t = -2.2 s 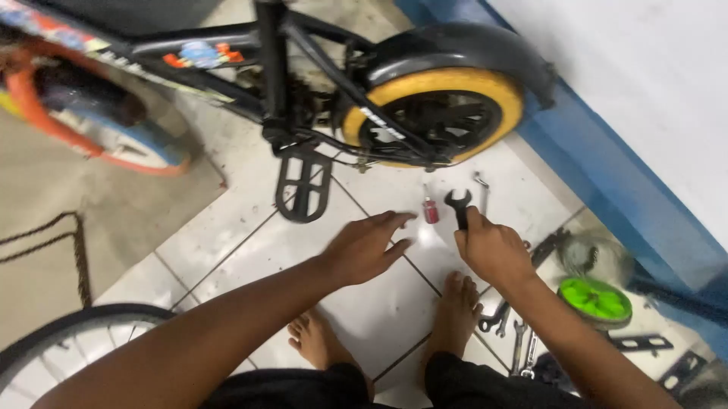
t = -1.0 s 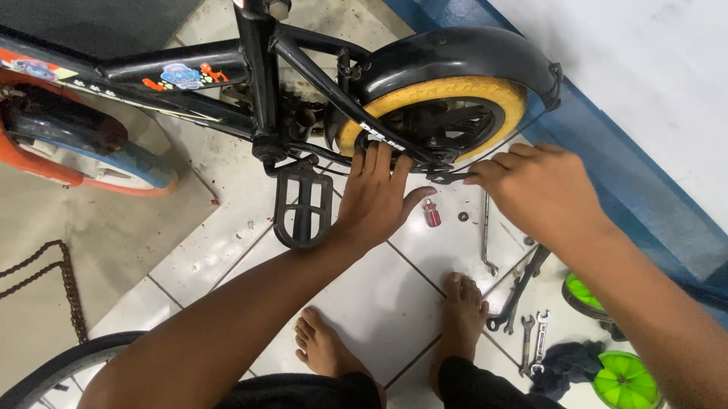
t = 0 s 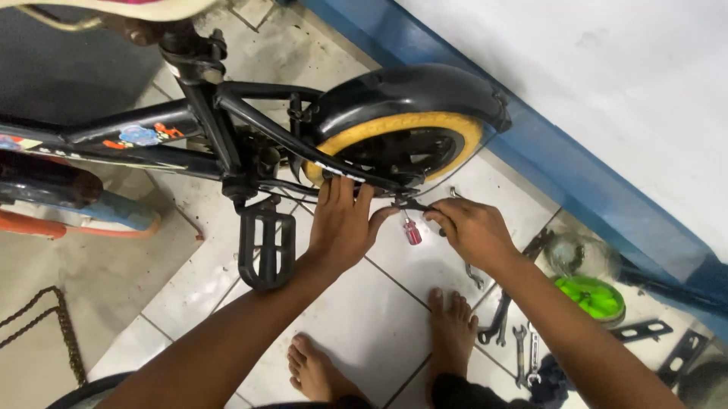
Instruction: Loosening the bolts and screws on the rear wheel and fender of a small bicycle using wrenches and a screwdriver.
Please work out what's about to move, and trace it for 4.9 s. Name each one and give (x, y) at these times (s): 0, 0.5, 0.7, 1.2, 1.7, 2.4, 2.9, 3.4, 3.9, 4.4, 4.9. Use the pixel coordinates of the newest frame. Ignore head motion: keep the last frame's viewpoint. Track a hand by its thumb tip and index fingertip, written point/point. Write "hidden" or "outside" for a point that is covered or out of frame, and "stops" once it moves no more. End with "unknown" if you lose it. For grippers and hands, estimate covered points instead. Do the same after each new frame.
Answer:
black open-end wrench: (425, 208) (426, 206) (397, 223) (433, 227) (423, 224) (431, 220) (421, 218) (396, 227) (427, 210) (421, 212) (406, 222)
small metal axle nut: (400, 202) (406, 201) (403, 201) (394, 197) (399, 220) (397, 212) (395, 207) (395, 204) (403, 208) (399, 207) (399, 201)
left hand: (396, 211)/(371, 195) (398, 207)/(375, 193) (397, 206)/(371, 198) (402, 211)/(367, 195) (389, 206)/(368, 205) (382, 258)/(378, 211) (402, 235)/(369, 197) (399, 213)/(373, 192) (394, 212)/(366, 197) (396, 217)/(371, 200) (402, 209)/(372, 196)
right hand: (429, 214)/(432, 213) (431, 212)/(428, 206) (393, 226)/(398, 237) (451, 233)/(449, 236) (458, 223)/(454, 227) (453, 219)/(458, 222) (428, 223)/(434, 230) (397, 225)/(398, 240) (434, 214)/(440, 209) (428, 218)/(432, 215) (404, 221)/(406, 236)

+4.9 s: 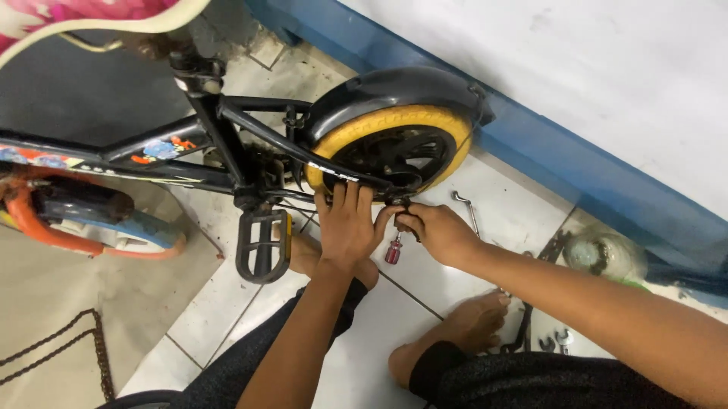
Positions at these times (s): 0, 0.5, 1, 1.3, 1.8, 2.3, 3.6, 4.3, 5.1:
black open-end wrench: (405, 218) (427, 204) (420, 202) (419, 199) (421, 200) (408, 209) (419, 203) (417, 248) (436, 233)
left hand: (399, 204)/(369, 194) (399, 207)/(370, 198) (398, 206)/(369, 195) (400, 203)/(370, 195) (401, 204)/(369, 194) (395, 205)/(367, 198) (394, 202)/(367, 196) (388, 197)/(367, 185) (381, 196)/(363, 185)
right hand: (402, 216)/(407, 233) (431, 205)/(434, 203) (420, 203)/(434, 199) (418, 196)/(436, 197) (422, 205)/(434, 204) (405, 213)/(411, 230) (414, 205)/(426, 205) (405, 239)/(419, 238) (407, 198)/(389, 217)

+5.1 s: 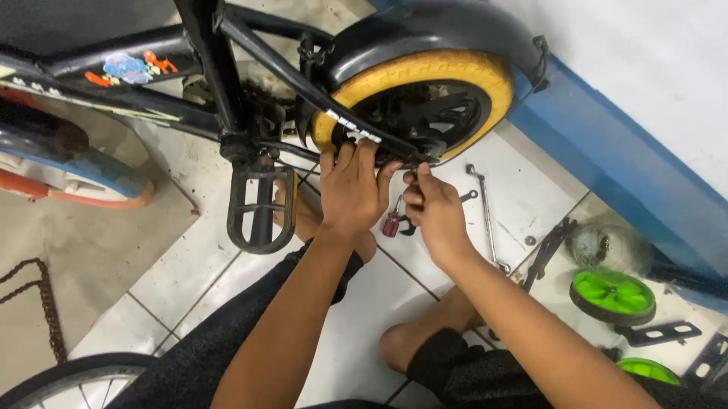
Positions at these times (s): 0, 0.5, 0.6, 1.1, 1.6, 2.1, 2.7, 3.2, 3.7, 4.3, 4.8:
right hand: (428, 164)/(405, 184) (426, 161)/(403, 182) (432, 162)/(410, 173) (421, 164)/(404, 195) (423, 162)/(400, 189) (418, 162)/(397, 185) (423, 162)/(397, 184) (426, 163)/(400, 180) (421, 160)/(400, 174) (419, 160)/(391, 190) (429, 154)/(400, 182)

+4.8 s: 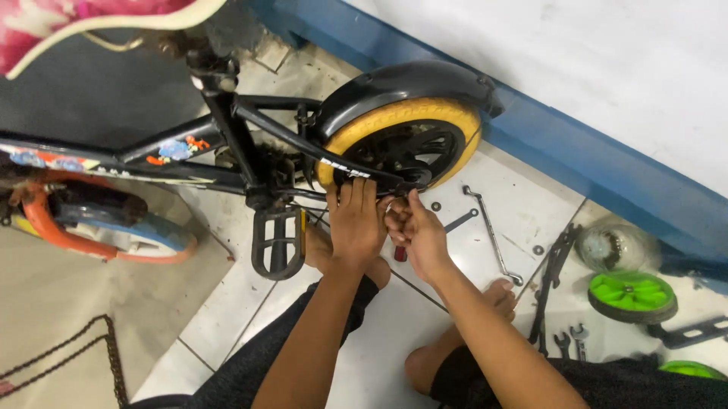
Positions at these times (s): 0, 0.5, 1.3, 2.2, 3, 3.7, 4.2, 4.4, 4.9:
right hand: (416, 186)/(396, 212) (425, 189)/(404, 214) (407, 192)/(401, 212) (405, 197)/(401, 223) (414, 189)/(400, 206) (412, 191)/(396, 205) stops

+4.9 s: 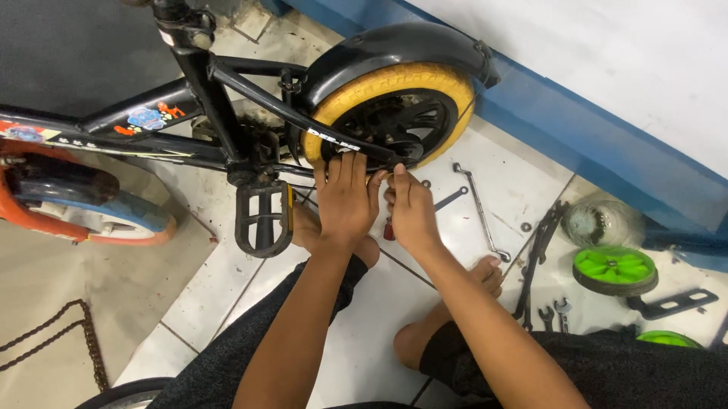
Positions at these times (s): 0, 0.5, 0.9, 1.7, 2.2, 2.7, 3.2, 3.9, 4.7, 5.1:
silver offset ring wrench: (480, 211) (480, 211) (480, 211) (480, 211) (480, 211) (480, 211) (477, 184) (450, 189) (450, 190) (451, 202)
right hand: (400, 161)/(385, 192) (392, 171)/(401, 185) (406, 166)/(386, 192) (398, 165)/(386, 187) (392, 169)/(388, 195) (405, 163)/(392, 195) (468, 185)/(478, 179) (436, 194)/(434, 194) (407, 184)/(413, 189) (396, 189)/(405, 190)

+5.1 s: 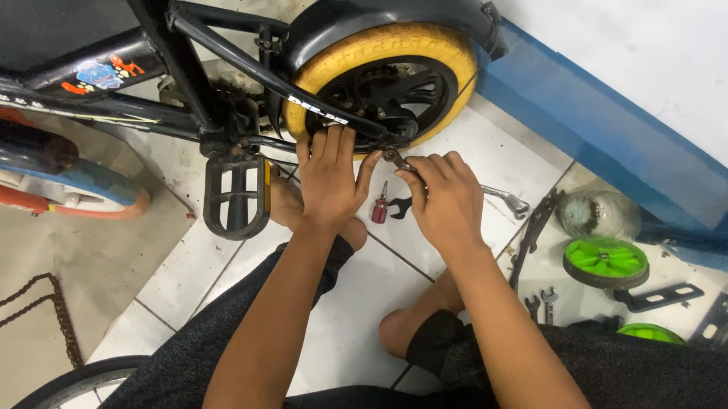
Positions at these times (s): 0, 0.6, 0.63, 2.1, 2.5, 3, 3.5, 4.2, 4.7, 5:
silver offset ring wrench: (457, 182) (440, 174) (443, 172) (462, 167) (459, 168) (452, 168) (441, 187) (457, 217) stops
dark ring wrench: (530, 262) (530, 262) (530, 262) (530, 262) (530, 262) (530, 262) (530, 262) (530, 262) (558, 244) (532, 228)
left hand: (381, 150)/(354, 123) (361, 155)/(352, 113) (362, 159)/(353, 118) (396, 159)/(380, 142) (394, 156)/(379, 143) (393, 150)/(377, 142) (402, 168)/(384, 145) (409, 154)/(386, 152) (402, 164)/(393, 154) (407, 156)/(388, 155)
right hand: (396, 166)/(405, 168) (490, 137)/(477, 143) (491, 137)/(479, 143) (540, 164)/(511, 168) (535, 162)/(505, 166) (515, 159)/(490, 164) (494, 185)/(477, 188) (494, 204)/(489, 214) (525, 262)/(541, 259) (513, 248)/(529, 238)

